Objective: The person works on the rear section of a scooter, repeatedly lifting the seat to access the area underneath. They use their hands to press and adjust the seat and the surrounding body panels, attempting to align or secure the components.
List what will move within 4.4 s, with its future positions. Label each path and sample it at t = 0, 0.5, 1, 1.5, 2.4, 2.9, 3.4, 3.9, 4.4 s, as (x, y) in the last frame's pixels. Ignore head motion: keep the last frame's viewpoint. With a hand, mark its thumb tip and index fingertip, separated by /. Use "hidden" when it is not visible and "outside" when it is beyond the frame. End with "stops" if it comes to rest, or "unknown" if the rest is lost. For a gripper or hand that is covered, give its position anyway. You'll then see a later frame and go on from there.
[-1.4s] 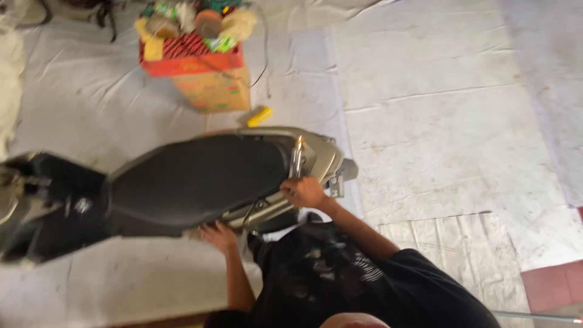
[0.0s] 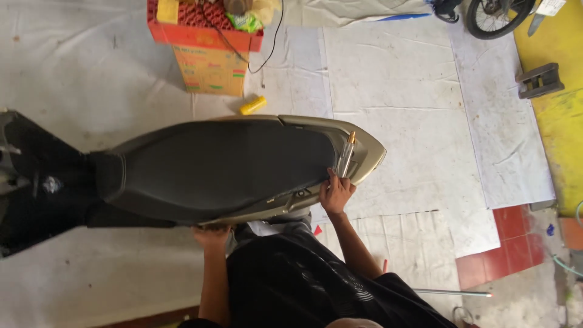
brownish-grey wiping cloth: (211, 228) (207, 224) (211, 218) (227, 211) (221, 207) (226, 209) (239, 219) (220, 222) (214, 212)
left hand: (187, 219)/(204, 207) (187, 210)/(204, 206) (204, 205)/(207, 199) (210, 201)/(224, 198) (207, 198)/(215, 194) (243, 191)/(228, 200) (248, 202)/(232, 208) (217, 206)/(217, 193) (200, 198)/(198, 196)
right hand: (326, 181)/(329, 167) (321, 183)/(326, 166) (315, 181)/(318, 166) (310, 179)/(312, 166) (313, 179)/(315, 166) (304, 183)/(303, 171) (301, 199)/(295, 186) (300, 181)/(290, 178) (281, 188)/(277, 177)

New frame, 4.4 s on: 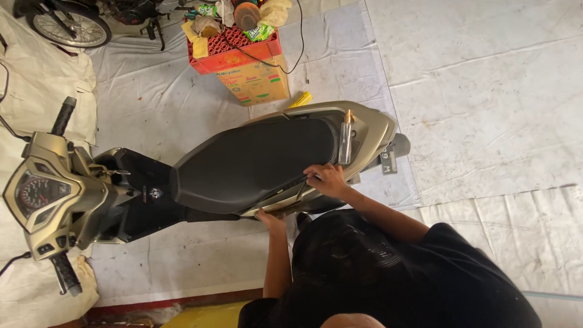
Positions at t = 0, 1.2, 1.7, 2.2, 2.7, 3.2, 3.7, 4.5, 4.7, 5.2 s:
brownish-grey wiping cloth: (271, 214) (247, 219) (278, 212) (284, 210) (280, 195) (282, 196) (278, 198) (262, 207) (257, 214) (262, 223)
left hand: (255, 205)/(259, 203) (237, 232)/(242, 208) (235, 220)/(242, 211) (249, 217)/(250, 213) (248, 205)/(244, 201) (254, 201)/(233, 214) (280, 198)/(268, 191) (264, 205)/(251, 199) (284, 215)/(271, 200) (282, 225)/(274, 208)
right hand: (308, 182)/(305, 173) (261, 209)/(255, 202) (306, 208)/(304, 204) (328, 204)/(323, 199) (315, 180)/(312, 173) (315, 185)/(308, 176) (312, 182)/(301, 169) (321, 169)/(322, 159) (321, 167)/(322, 158) (330, 162)/(333, 154)

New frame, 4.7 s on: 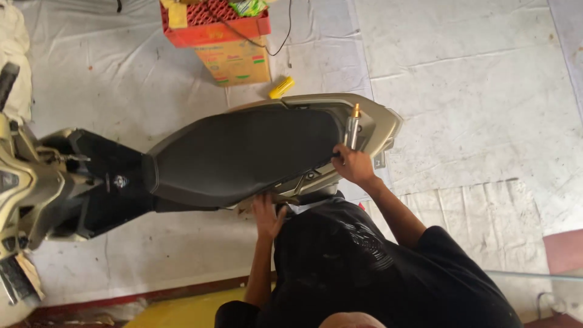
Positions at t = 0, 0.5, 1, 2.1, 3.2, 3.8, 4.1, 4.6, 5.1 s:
brownish-grey wiping cloth: (255, 202) (257, 212) (285, 194) (282, 195) (257, 199) (273, 199) (251, 199) (262, 198) (241, 207)
left hand: (285, 205)/(270, 188) (279, 215)/(271, 196) (315, 198)/(312, 175) (310, 193)/(307, 174) (260, 189)/(240, 191) (276, 200)/(270, 184) (274, 197)/(276, 186) (265, 199)/(265, 185) (252, 200)/(246, 192)
right hand: (333, 160)/(335, 152) (342, 156)/(346, 149) (332, 157)/(344, 146) (340, 159)/(342, 150) (339, 158)/(337, 151) (342, 155)/(342, 150) (344, 153)/(342, 149) (340, 161)/(340, 157) (335, 153)/(334, 152)

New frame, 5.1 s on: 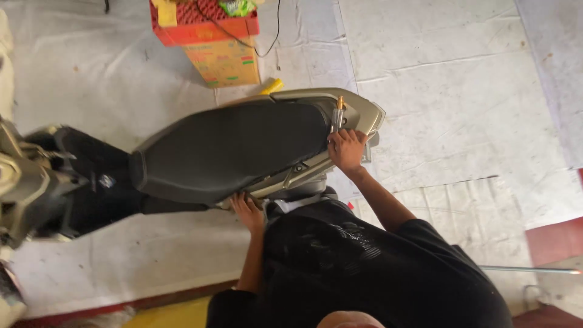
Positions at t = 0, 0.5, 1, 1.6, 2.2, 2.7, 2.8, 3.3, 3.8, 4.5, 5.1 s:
brownish-grey wiping cloth: (237, 202) (251, 194) (256, 201) (237, 196) (248, 198) (234, 200) (240, 196) (248, 193) (236, 195) (231, 199) (232, 205)
left hand: (248, 195)/(242, 187) (278, 185)/(273, 174) (272, 183)/(271, 180) (254, 194)/(237, 185) (272, 201)/(268, 180) (262, 205)/(259, 187) (267, 203)/(264, 184) (279, 193)/(273, 173) (239, 188)/(229, 181) (220, 187)/(206, 199) (222, 199)/(218, 208)
right hand: (331, 141)/(330, 140) (322, 147)/(324, 145) (310, 150)/(313, 149) (316, 151)/(314, 148) (302, 150)/(302, 132) (311, 140)/(314, 117) (312, 144)/(308, 125) (310, 141)/(315, 118) (313, 145)/(312, 125) (318, 148)/(314, 131) (329, 142)/(340, 121)

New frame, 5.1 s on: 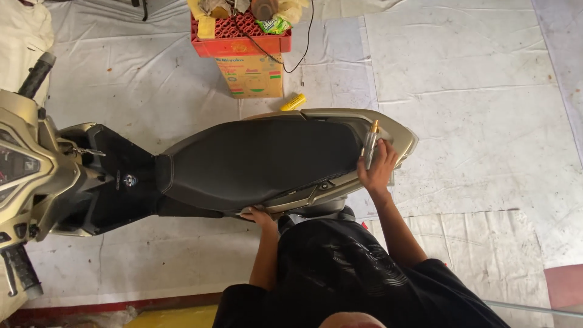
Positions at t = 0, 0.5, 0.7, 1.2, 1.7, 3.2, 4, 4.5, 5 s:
brownish-grey wiping cloth: (253, 211) (259, 215) (263, 215) (260, 211) (278, 212) (255, 198) (283, 191) (284, 190) (275, 200)
left hand: (245, 204)/(239, 213) (240, 208)/(249, 203) (243, 211)/(255, 205) (263, 200)/(245, 212) (256, 195)/(236, 209) (282, 204)/(277, 184) (314, 190)/(312, 172) (321, 206)/(311, 179) (309, 196)/(300, 181)
right hand: (360, 158)/(374, 139) outside/(360, 324) outside outside outside (348, 146)/(347, 135) (344, 147)/(344, 136) (341, 149)/(342, 136) (341, 157)/(341, 140)

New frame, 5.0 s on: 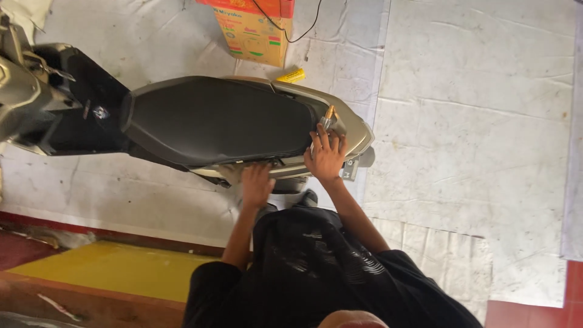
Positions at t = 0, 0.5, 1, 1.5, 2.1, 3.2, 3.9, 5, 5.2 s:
brownish-grey wiping cloth: (239, 175) (244, 173) (213, 166) (237, 161) (218, 161) (229, 167) (224, 166) (213, 163) (230, 163)
left hand: (273, 179)/(268, 162) (280, 181)/(275, 165) (242, 173)/(242, 155) (265, 173)/(270, 154) (245, 171)/(250, 155) (255, 176)/(264, 156) (254, 166)/(253, 154) (236, 171)/(237, 154) (252, 164)/(256, 151)
right hand: (309, 148)/(312, 131) (318, 145)/(321, 130) (319, 138)/(322, 128) (317, 136)/(318, 125) (317, 133)/(321, 120) (309, 137)/(316, 115) (312, 138)/(319, 118) stops

